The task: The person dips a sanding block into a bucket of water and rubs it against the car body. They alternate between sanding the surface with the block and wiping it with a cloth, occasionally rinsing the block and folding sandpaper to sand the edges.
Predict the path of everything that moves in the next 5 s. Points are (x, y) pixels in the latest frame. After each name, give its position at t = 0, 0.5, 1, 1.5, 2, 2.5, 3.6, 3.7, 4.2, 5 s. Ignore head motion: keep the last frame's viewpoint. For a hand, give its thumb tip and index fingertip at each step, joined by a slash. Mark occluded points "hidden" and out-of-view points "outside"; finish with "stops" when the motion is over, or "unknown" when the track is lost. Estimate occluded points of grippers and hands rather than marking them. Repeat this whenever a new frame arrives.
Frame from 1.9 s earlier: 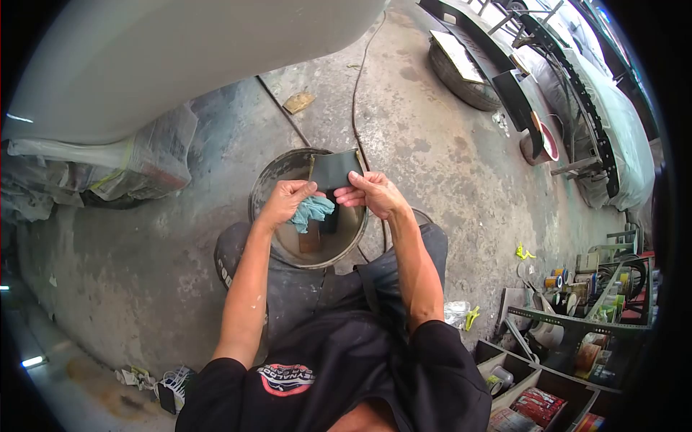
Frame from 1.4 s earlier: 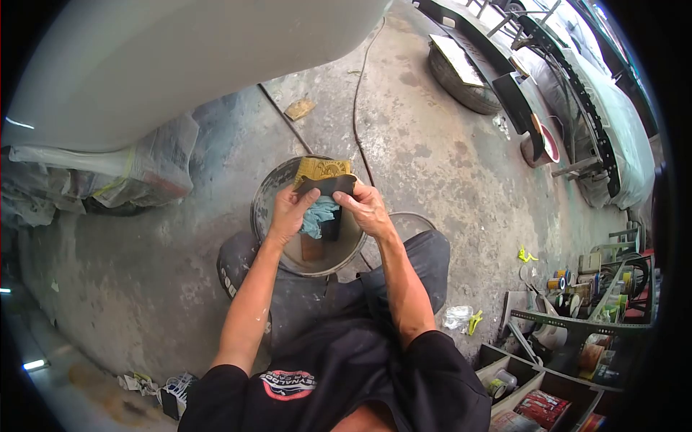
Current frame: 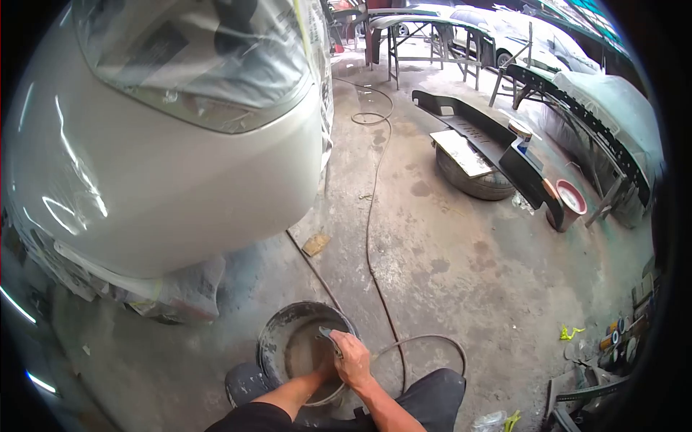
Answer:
teal cloth: hidden (261, 296) (156, 138) stops
folded dark sandpaper with yellow backing: (330, 340) (346, 286) (271, 217) (277, 160) (318, 166) (262, 194) (289, 145) (296, 142) (330, 126) (295, 158)
left hand: (348, 354)/(345, 343) (263, 301)/(265, 284) (166, 165)/(171, 144) (166, 162)/(170, 144) (162, 162)/(167, 145) (164, 163)/(168, 144) (163, 163)/(164, 145) (165, 160)/(169, 142) (161, 163)/(165, 144) (161, 164)/(162, 146)
right hand: (339, 346)/(333, 333) (347, 295)/(354, 275) (245, 230)/(271, 205) (243, 182)/(284, 149) (300, 177)/(337, 153) (224, 210)/(275, 171) (292, 152)/(309, 122) (308, 126)/(319, 105) (327, 133)/(334, 117) (269, 165)/(300, 130)

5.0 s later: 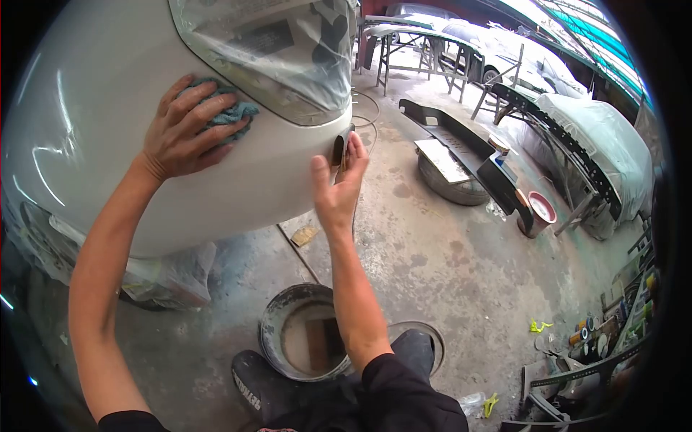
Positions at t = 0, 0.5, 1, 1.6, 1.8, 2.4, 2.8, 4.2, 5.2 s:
folded dark sandpaper with yellow backing: (342, 151) (346, 147) (342, 133) (351, 142) (355, 129) (345, 123) (348, 127) (354, 143) (342, 141)
right hand: (322, 154)/(346, 130) (333, 148)/(345, 134) (339, 151)/(354, 115) (345, 136)/(356, 116) (347, 122)/(363, 106) (335, 123)/(354, 108) (340, 127)/(353, 112) (314, 135)/(346, 117) (329, 138)/(349, 120)

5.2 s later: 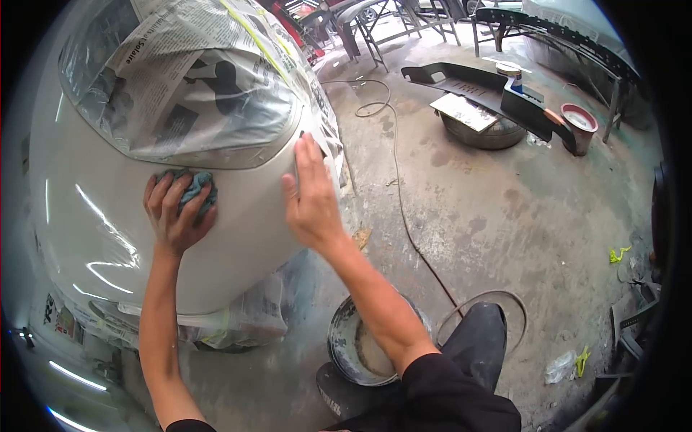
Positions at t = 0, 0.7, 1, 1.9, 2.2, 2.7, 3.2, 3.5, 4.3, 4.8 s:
folded dark sandpaper with yellow backing: (302, 160) (317, 129) (313, 131) (297, 189) (283, 201) (309, 163) (286, 189) (294, 182) (314, 143) (323, 210)
right hand: (285, 166)/(301, 136) (302, 132)/(309, 110) (302, 142)/(312, 115) (251, 216)/(274, 177) (228, 223)/(253, 183) (248, 182)/(286, 143) (239, 219)/(261, 177) (245, 200)/(274, 161) (307, 139)/(309, 121) (286, 241)/(305, 210)

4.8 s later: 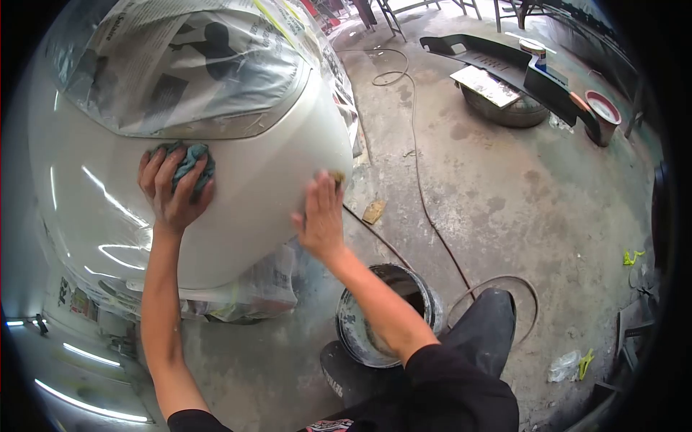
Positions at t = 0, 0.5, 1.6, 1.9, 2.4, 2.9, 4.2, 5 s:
folded dark sandpaper with yellow backing: (333, 181) (333, 188) (297, 161) (358, 135) (310, 158) (305, 202) (259, 176) (307, 132)
right hand: (293, 214)/(313, 181) (295, 211)/(323, 177) (261, 189)/(280, 149) (381, 140)/(377, 109) (295, 167)/(317, 132) (287, 219)/(304, 186) (245, 201)/(255, 159) (275, 156)/(292, 118)

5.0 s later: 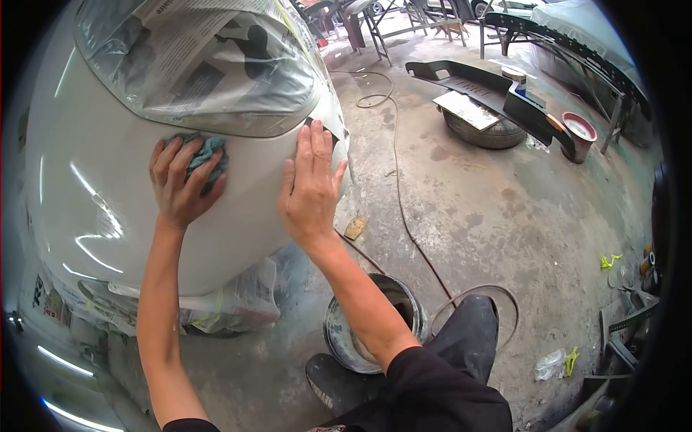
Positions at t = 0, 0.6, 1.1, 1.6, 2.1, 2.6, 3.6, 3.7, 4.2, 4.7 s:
folded dark sandpaper with yellow backing: (321, 138) (331, 121) (331, 122) (332, 123) (332, 123) (332, 122) (332, 120) (331, 120) (301, 158) (264, 153)
right hand: (289, 158)/(308, 125) (322, 123)/(324, 104) (334, 98)/(325, 88) (333, 98)/(330, 89) (330, 132)/(331, 108) (337, 102)/(332, 91) (322, 131)/(330, 106) (323, 126)/(332, 102) (272, 215)/(274, 171) (243, 213)/(236, 167)

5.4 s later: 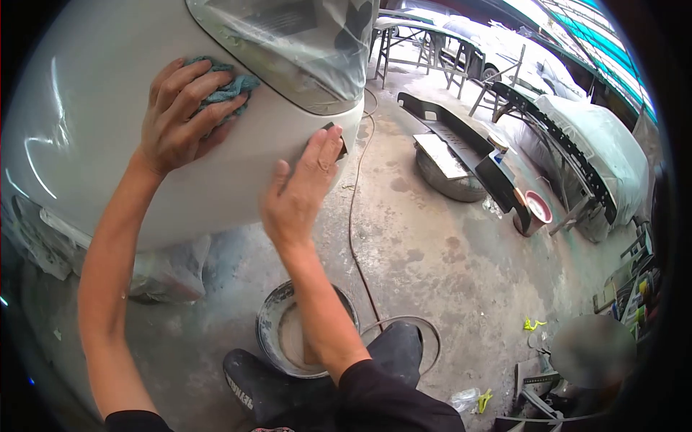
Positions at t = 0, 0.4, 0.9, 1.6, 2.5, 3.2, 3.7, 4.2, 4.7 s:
teal cloth: (227, 89) (227, 91) (224, 94) (222, 94) (225, 92) (231, 92) (351, 122) (317, 242) (296, 318)
folded dark sandpaper with yellow backing: (334, 144) (296, 209) (341, 158) (344, 133) (309, 174) (332, 178) (320, 247) (314, 288) (306, 291)
left hand: (226, 112)/(237, 99) (227, 111)/(240, 97) (225, 107)/(238, 94) (229, 109)/(240, 95) (227, 109)/(241, 93) (236, 112)/(249, 86) (354, 148)/(360, 138) (290, 263)/(287, 255) (290, 294)/(293, 296)
right hand: (284, 159)/(323, 130) (276, 206)/(315, 188) (313, 172)/(352, 154) (288, 132)/(341, 107) (263, 182)/(299, 157) (289, 204)/(313, 169) (315, 284)/(321, 269) (327, 280)/(320, 276) (316, 287)/(315, 281)

